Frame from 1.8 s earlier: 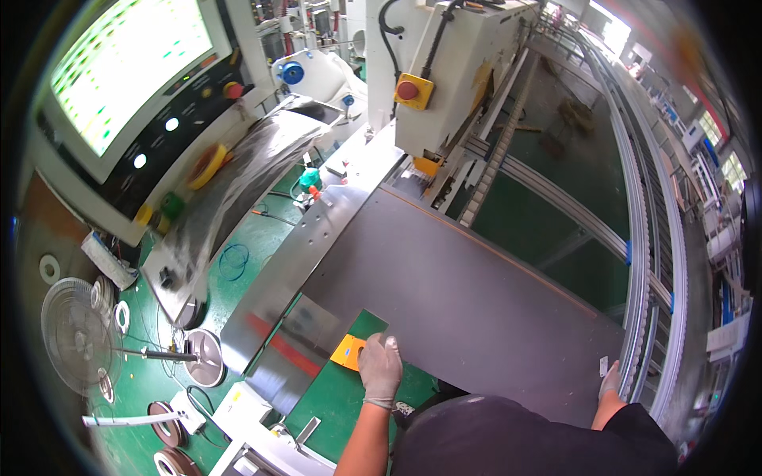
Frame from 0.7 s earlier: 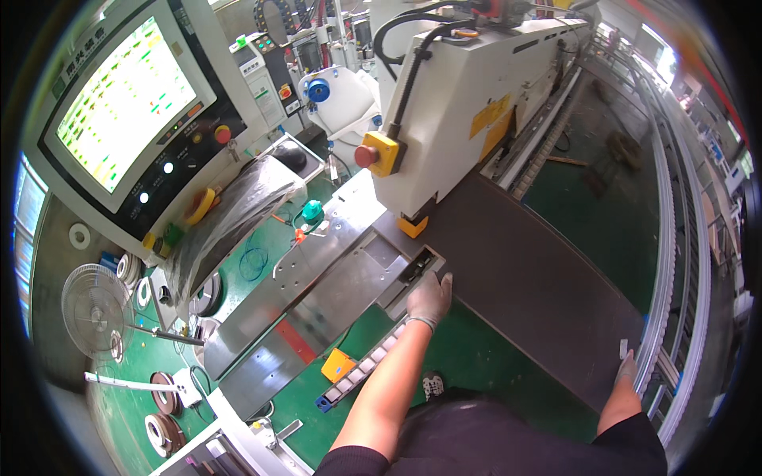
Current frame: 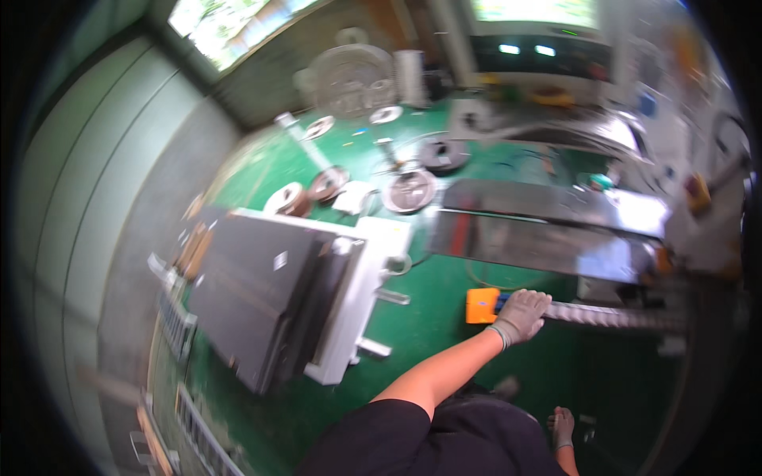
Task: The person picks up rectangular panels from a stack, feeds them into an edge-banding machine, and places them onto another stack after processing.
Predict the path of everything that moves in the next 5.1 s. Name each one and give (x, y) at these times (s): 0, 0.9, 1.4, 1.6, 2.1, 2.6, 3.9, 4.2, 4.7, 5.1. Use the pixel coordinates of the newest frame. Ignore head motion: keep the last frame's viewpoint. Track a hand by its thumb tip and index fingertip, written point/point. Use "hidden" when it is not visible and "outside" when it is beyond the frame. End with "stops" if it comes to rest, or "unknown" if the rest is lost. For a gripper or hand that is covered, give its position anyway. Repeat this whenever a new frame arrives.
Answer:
notched dark grey panel: (229, 315) (230, 332) (227, 343) (226, 353) (255, 400) (329, 425) (520, 396) (527, 376) (575, 375) (616, 381)
left hand: (541, 321)/(548, 297) (246, 381)/(246, 380) (262, 389)/(263, 390) (274, 396)/(275, 398) (307, 439)/(318, 432) (277, 396)/(299, 389) (478, 289)/(486, 301) (490, 269)/(487, 282) (523, 278)/(518, 293) (569, 281)/(566, 298)
right hand: (560, 406)/(556, 410) (485, 390)/(489, 394) (417, 390)/(422, 388) (341, 399)/(347, 395) (391, 416)/(391, 413) (510, 449)/(492, 452) outside outside outside outside

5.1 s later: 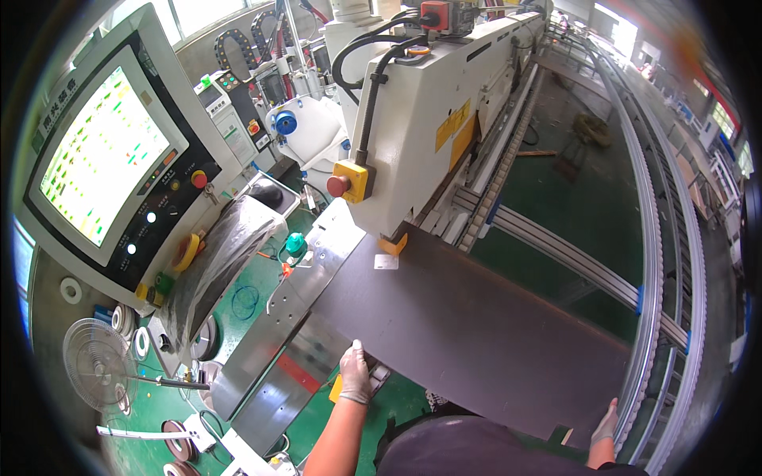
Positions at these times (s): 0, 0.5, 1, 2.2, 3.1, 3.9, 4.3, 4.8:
notched dark grey panel: (482, 336) (517, 283) (534, 256) hidden hidden hidden hidden hidden
dark grey rectangular panel: outside outside outside outside outside outside outside (440, 448)
left hand: (357, 340)/(373, 347) (390, 287)/(407, 290) (358, 412)/(336, 402) outside outside outside outside (393, 469)/(402, 458)
right hand: (618, 399)/(607, 403) (616, 351)/(624, 349) (444, 350)/(438, 334) (418, 474)/(415, 462) outside/(399, 474) outside (527, 381)/(512, 386) (606, 418)/(596, 413)

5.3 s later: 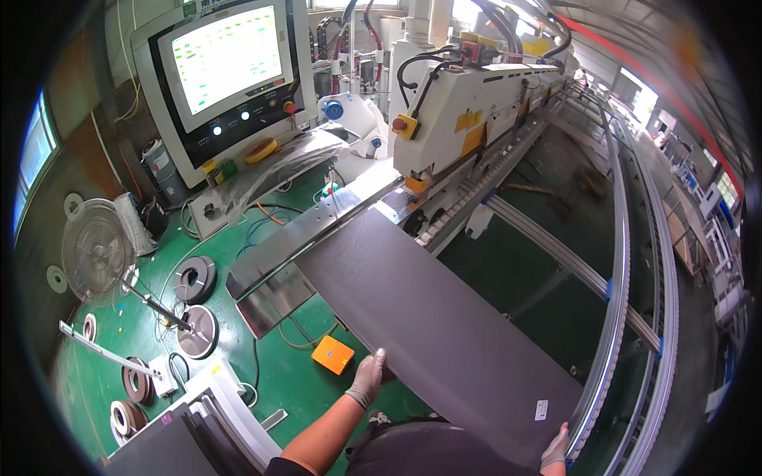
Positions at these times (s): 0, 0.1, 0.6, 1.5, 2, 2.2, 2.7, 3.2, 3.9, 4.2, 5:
dark grey rectangular panel: (446, 333) (439, 331) (427, 307) (457, 271) (490, 243) (505, 227) (519, 206) hidden hidden hidden hidden
left hand: (384, 350)/(386, 362) (357, 335)/(358, 345) (331, 298)/(335, 314) (369, 268)/(377, 279) (411, 223)/(423, 233) (421, 214)/(430, 222) (385, 293)/(369, 279) outside outside outside outside
right hand: (568, 422)/(557, 419) (569, 418)/(557, 415) (583, 409)/(582, 415) (603, 373)/(601, 385) (605, 339)/(603, 345) (594, 320)/(604, 320) (454, 243)/(452, 231) (393, 269)/(390, 254) (367, 453)/(365, 449) outside/(370, 474) (392, 453)/(392, 455)

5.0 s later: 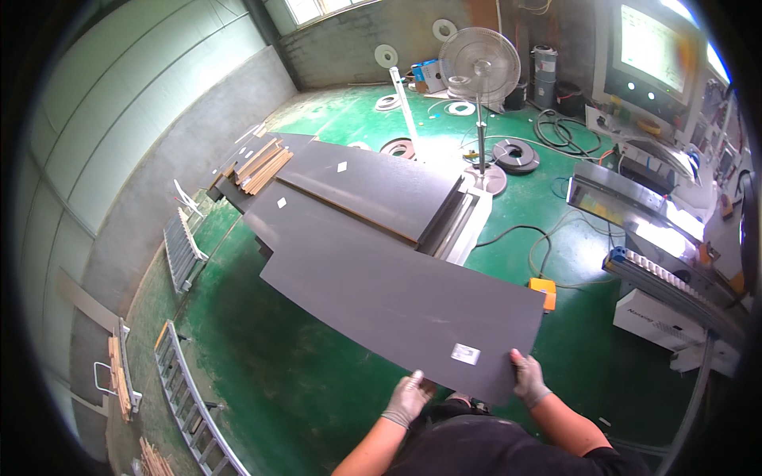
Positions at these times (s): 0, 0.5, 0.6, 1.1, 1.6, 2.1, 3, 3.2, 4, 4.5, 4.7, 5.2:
dark grey rectangular panel: (399, 312) (522, 359) (541, 358) (633, 335) (651, 318) (664, 297) (693, 334) (706, 331) hidden hidden hidden hidden
left hand: (421, 371)/(430, 371) (440, 379)/(453, 377) (452, 367)/(466, 363) (568, 303)/(577, 309) (596, 304)/(594, 314) (616, 241)/(609, 258) (664, 267)/(662, 283) (672, 272)/(666, 287) (668, 306)/(670, 296) (609, 289)/(616, 262) (508, 288)/(497, 285) (424, 276)/(418, 272)
right hand: (517, 352)/(511, 355) (632, 411)/(625, 408) (624, 433)/(620, 428) outside outside outside outside outside (642, 412)/(638, 410) (594, 386)/(591, 388) (619, 404)/(614, 407) (589, 350)/(588, 351)

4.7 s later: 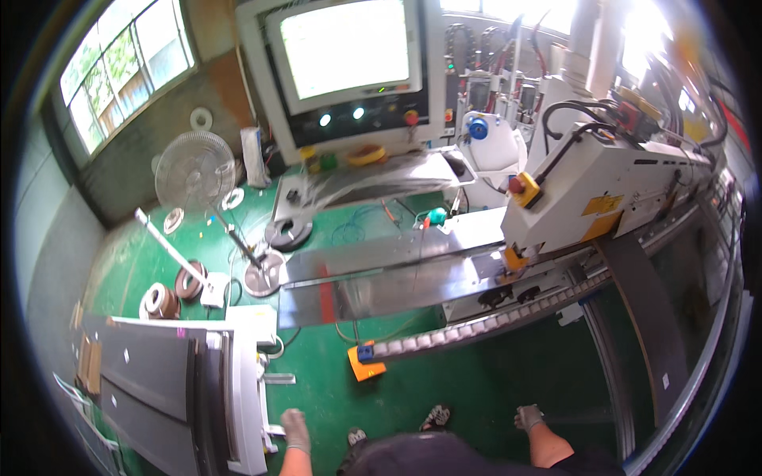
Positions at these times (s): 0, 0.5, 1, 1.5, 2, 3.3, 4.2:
dark grey rectangular panel: (143, 367) (143, 367) (143, 367) (146, 369) (145, 368) (303, 462) (439, 434)
left hand: (298, 411)/(292, 407) (218, 444)/(216, 438) (209, 438)/(204, 438) (206, 407)/(215, 411) (207, 393)/(217, 394) (258, 449)/(269, 444) (376, 393)/(383, 399)
right hand: (517, 407)/(514, 413) (421, 419)/(423, 416) (429, 416)/(432, 418) (406, 424)/(410, 424) (429, 430)/(431, 432) (506, 440)/(496, 438) outside

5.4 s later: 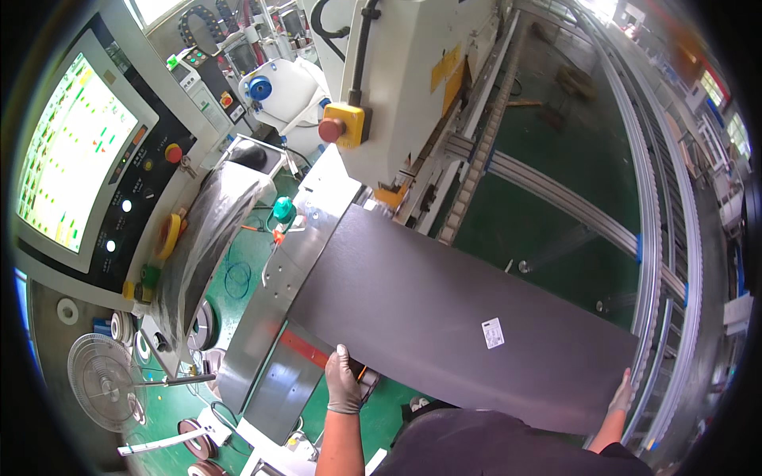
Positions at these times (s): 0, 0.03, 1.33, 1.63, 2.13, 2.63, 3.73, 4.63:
dark grey rectangular panel: (470, 324) (472, 320) (563, 188) (563, 188) hidden hidden hidden hidden
dark grey rectangular panel: outside outside outside outside outside outside outside (469, 379)
left hand: (341, 346)/(357, 346) (344, 343)/(359, 343) (382, 323)/(367, 315) (345, 432)/(333, 426) outside outside outside (411, 400)/(424, 398)
right hand: (629, 372)/(629, 377) (630, 369)/(630, 375) (513, 274)/(518, 256) (465, 352)/(461, 342) (490, 395)/(492, 387) outside (542, 356)/(527, 363) (604, 386)/(593, 380)

